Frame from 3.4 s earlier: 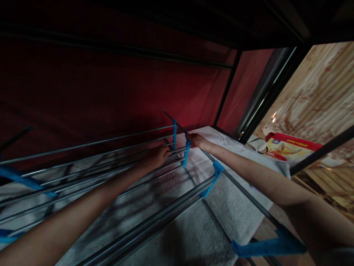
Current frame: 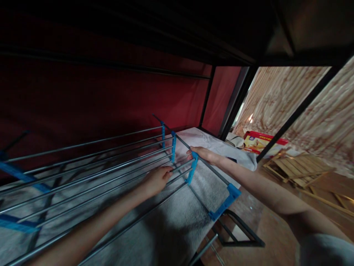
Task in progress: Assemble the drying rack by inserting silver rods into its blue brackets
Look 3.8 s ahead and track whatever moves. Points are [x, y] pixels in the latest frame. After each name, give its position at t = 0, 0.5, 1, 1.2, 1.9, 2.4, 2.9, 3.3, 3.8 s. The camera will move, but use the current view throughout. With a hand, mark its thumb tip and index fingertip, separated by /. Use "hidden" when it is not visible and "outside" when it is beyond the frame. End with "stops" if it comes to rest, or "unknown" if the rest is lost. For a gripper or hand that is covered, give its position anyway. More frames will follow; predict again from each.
drying rack with blue brackets: [122, 181] [122, 182] [123, 182] [123, 183] [123, 182] [125, 184] [117, 202] [115, 201] [108, 206]

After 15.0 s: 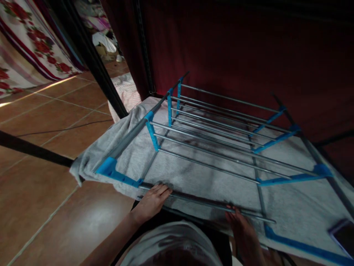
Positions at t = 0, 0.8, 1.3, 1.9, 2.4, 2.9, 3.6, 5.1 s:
drying rack with blue brackets: [209, 146] [209, 146] [209, 146] [220, 133] [221, 132] [221, 133] [222, 134] [217, 138]
silver rod: [202, 202] [205, 195] [206, 199] [206, 203] [206, 202] [204, 203] [203, 204] [195, 195]
left hand: [163, 198]/[172, 193] [240, 211]/[244, 208] [257, 217]/[263, 215] [260, 224]/[270, 225] [261, 221]/[270, 220] [257, 224]/[264, 219] [257, 223]/[263, 225] [249, 221]/[257, 215]
right hand: [235, 213]/[232, 210] [239, 206]/[231, 204] [255, 223]/[253, 222] [272, 235]/[269, 228] [271, 230]/[269, 222] [269, 229]/[267, 222] [271, 230]/[267, 225] [266, 229]/[264, 220]

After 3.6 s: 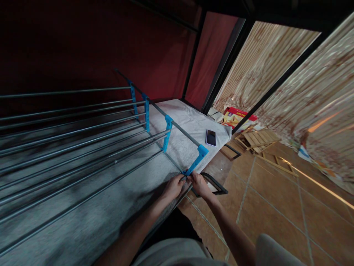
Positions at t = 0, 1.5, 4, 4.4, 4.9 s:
drying rack with blue brackets: [95, 148] [85, 160] [45, 168] [60, 161] [67, 154]
silver rod: [147, 219] [128, 229] [158, 199] stops
left hand: [183, 181]/[187, 177] [176, 190]/[178, 179] [109, 181]/[112, 167] [145, 144]/[148, 137] [143, 137]/[151, 132]
right hand: [189, 177]/[187, 177] [187, 180]/[185, 175] [181, 148]/[175, 144] [167, 119]/[167, 123] [162, 120]/[162, 126]

